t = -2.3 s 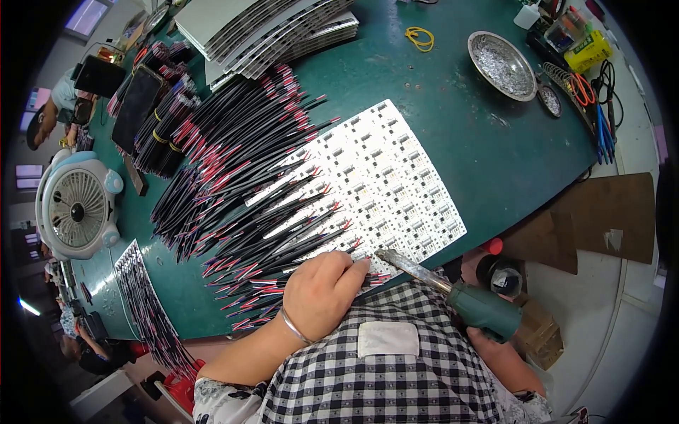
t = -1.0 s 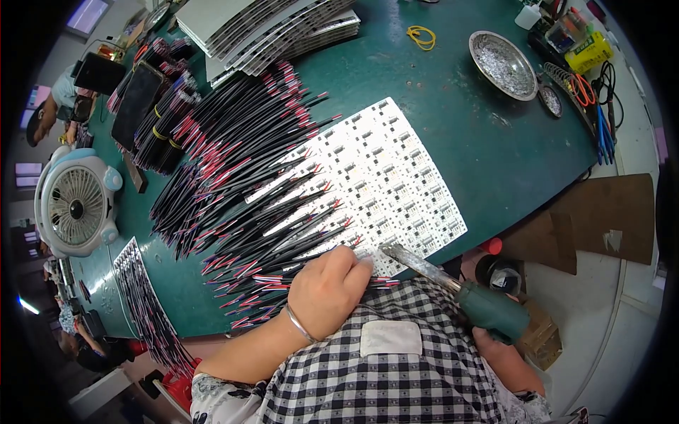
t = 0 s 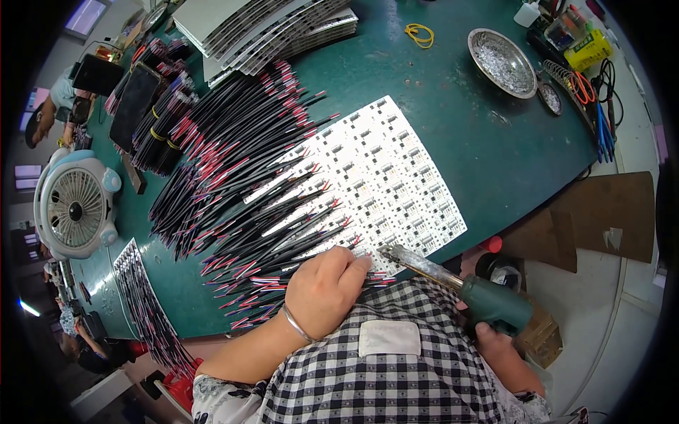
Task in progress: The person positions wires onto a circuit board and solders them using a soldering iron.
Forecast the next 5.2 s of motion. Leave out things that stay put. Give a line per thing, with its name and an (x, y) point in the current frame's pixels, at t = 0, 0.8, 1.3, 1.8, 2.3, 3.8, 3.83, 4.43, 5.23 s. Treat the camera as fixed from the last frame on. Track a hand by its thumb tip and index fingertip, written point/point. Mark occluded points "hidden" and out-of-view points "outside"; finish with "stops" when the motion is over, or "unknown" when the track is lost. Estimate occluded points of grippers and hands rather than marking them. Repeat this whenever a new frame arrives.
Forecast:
green soldering gun: (477, 294) (466, 298) (471, 300) (465, 305) (511, 275) (462, 320) stops
bunch of black wires with red tips: (326, 282) (322, 280) (322, 279) (324, 281) (321, 285) (325, 298) stops
left hand: (358, 277)/(364, 262) (351, 285)/(366, 265) (347, 280)/(366, 265) (350, 278)/(368, 266) (346, 284)/(369, 265) (358, 292)/(373, 276) stops
right hand: (471, 325)/(471, 296) (460, 328)/(463, 306) (463, 330)/(463, 313) (459, 330)/(465, 311) (490, 321)/(492, 281) (450, 342)/(457, 322) (452, 341)/(458, 322) (446, 354)/(453, 324) (451, 341)/(453, 323)

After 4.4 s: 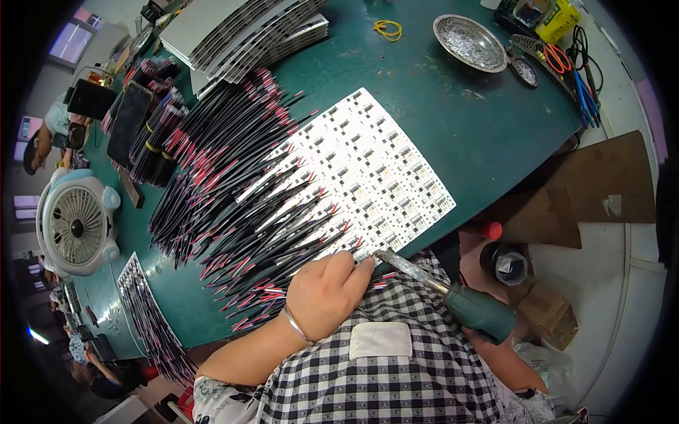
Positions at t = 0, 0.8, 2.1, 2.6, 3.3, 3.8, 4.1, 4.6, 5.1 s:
green soldering gun: (464, 301) (466, 302) (482, 297) (506, 147) (511, 135) (505, 140) (506, 144) (504, 151) (506, 150)
bunch of black wires with red tips: (326, 288) (324, 290) (326, 287) (295, 309) (212, 204) (171, 128) (156, 93) (196, 71) (176, 81)
left hand: (358, 280)/(369, 261) (357, 281)/(369, 263) (360, 280)/(371, 267) (340, 313)/(334, 306) (145, 419)/outside (93, 319)/(116, 334) (169, 85)/(166, 71) (210, 69)/(206, 56) (196, 73)/(194, 53)
right hand: (454, 339)/(457, 308) (458, 326)/(457, 306) (474, 327)/(472, 299) (503, 185)/(495, 155) (508, 176)/(497, 148) (505, 181)/(492, 153) (504, 185)/(494, 158) (502, 189)/(490, 167) (502, 190)/(489, 170)

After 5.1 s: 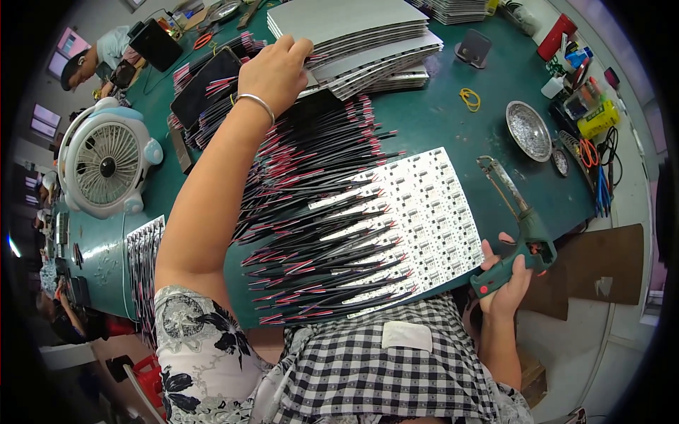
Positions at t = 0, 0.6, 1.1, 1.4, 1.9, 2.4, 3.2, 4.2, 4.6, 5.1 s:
green soldering gun: (532, 226) (529, 233) (500, 330) (501, 318) (527, 272) (525, 255) (534, 264) (563, 190) (499, 212) (468, 233)
bunch of black wires with red tips: (278, 70) (323, 274) (349, 295) (327, 234) (320, 126) (308, 133) stops
bunch of black wires with purple tips: hidden hidden hidden hidden (219, 208) (228, 200) (135, 222) (318, 187) (342, 194) (337, 197)
left hand: (299, 71)/(305, 51) (341, 258)/(365, 224) (387, 302)/(397, 297) (347, 237)/(362, 224) (350, 128)/(349, 113) (227, 192)/(229, 171) (137, 206)/(140, 198) (331, 194)/(348, 167) (366, 201)/(377, 183) (365, 200)/(374, 185)
right hand: (522, 255)/(515, 237) (518, 264)/(515, 240) (494, 358)/(483, 330) (490, 345)/(488, 315) (515, 303)/(514, 277) (515, 287)/(510, 264) (528, 290)/(519, 268) (556, 235)/(542, 194) (499, 238)/(484, 221) (460, 268)/(458, 253)

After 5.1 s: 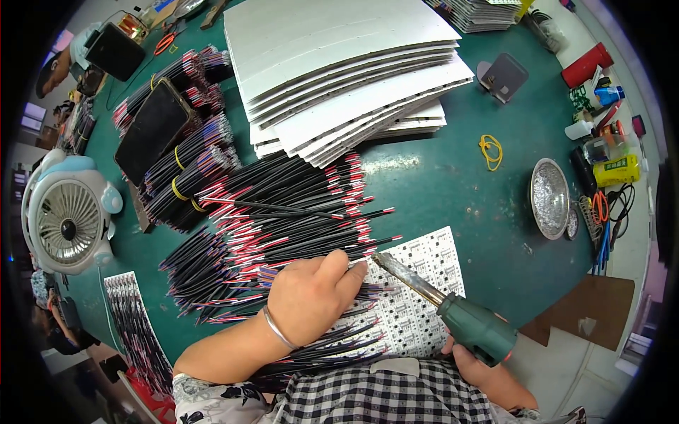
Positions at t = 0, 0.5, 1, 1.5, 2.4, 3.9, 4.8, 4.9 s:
green soldering gun: (459, 315) (457, 315) (459, 318) (474, 319) (470, 328) (456, 333) (464, 340) (462, 340)
bunch of black wires with purple tips: (316, 282) (316, 281) (320, 278) (319, 280) (321, 299) (319, 304) (322, 322) (323, 322)
left hand: (349, 285)/(360, 268) (350, 282)/(360, 266) (349, 285)/(364, 268) (348, 286)/(361, 268) (347, 302)/(365, 283) (352, 302)/(368, 286) (356, 315)/(366, 301) (356, 316)/(370, 298)
right hand: (444, 350)/(444, 336) (442, 349)/(441, 335) (444, 353)/(445, 338) (447, 357)/(456, 325) (455, 357)/(455, 334) (446, 361)/(445, 347) (452, 368)/(451, 351) (452, 369)/(452, 352)

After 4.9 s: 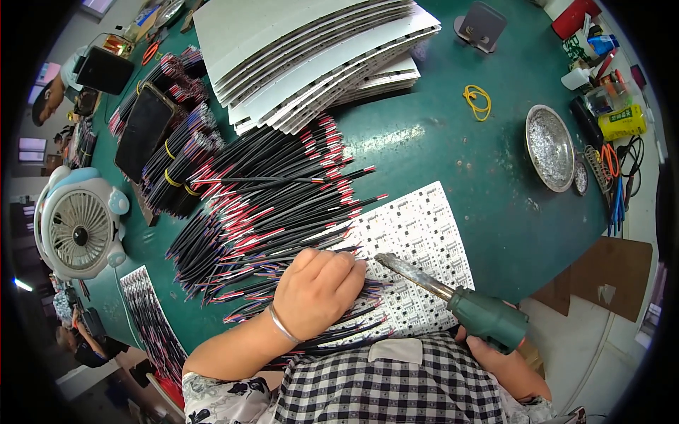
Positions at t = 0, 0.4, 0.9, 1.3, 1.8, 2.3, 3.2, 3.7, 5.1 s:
green soldering gun: (469, 307) (462, 305) (469, 308) (462, 310) (483, 306) (480, 321) (469, 317) (479, 316) (478, 323)
bunch of black wires with purple tips: (316, 291) (316, 291) (316, 289) (319, 291) (319, 293) (321, 309) stops
left hand: (350, 284)/(363, 264) (349, 284)/(364, 264) (350, 283)/(363, 265) (352, 289)/(367, 269) (353, 289)/(366, 271) (346, 305)/(362, 285) (356, 299)/(368, 280) (357, 298)/(368, 279) (356, 304)/(368, 287)
right hand: (461, 339)/(459, 320) (456, 340)/(453, 321) (458, 342)/(456, 323) (454, 344)/(454, 323) (470, 341)/(464, 311) (465, 348)/(463, 328) (459, 349)/(460, 328) (461, 350)/(460, 328) (465, 357)/(467, 320)

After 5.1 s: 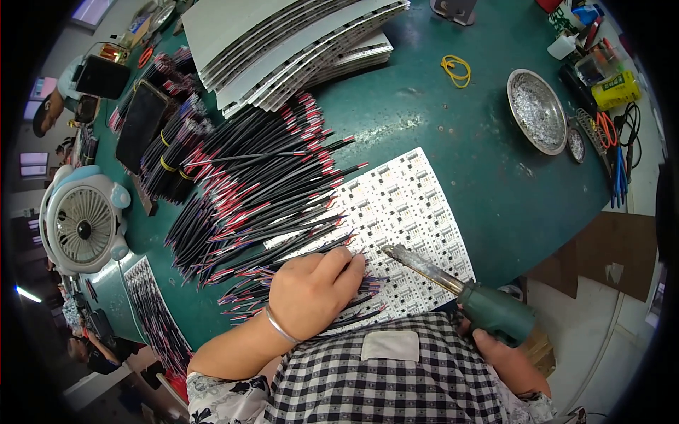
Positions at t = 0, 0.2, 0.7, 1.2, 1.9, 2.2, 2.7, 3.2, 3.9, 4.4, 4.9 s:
green soldering gun: (478, 301) (470, 299) (481, 293) (474, 304) (464, 307) (473, 308) (463, 313) (502, 304) (499, 305) (469, 321) (473, 323)
bunch of black wires with purple tips: (313, 283) (313, 282) (314, 281) (316, 289) (320, 291) (319, 291) (323, 293) (321, 291) (330, 332) (329, 310) (329, 308)
left hand: (347, 279)/(357, 260) (345, 277)/(361, 260) (347, 276)/(360, 261) (347, 285)/(365, 264) (351, 284)/(364, 265) (351, 281)/(363, 264) (353, 286)/(364, 271) (350, 284)/(366, 268) (360, 336)/(375, 323) (361, 299)/(373, 285) (361, 298)/(373, 285)
right hand: (466, 336)/(468, 298) (458, 334)/(462, 300) (463, 326)/(463, 312) (466, 336)/(463, 305) (459, 336)/(458, 319) (461, 339)/(459, 321) (460, 339)/(458, 319) (487, 339)/(477, 302) (487, 340)/(481, 300) (461, 347)/(461, 330) (461, 346)/(460, 332)

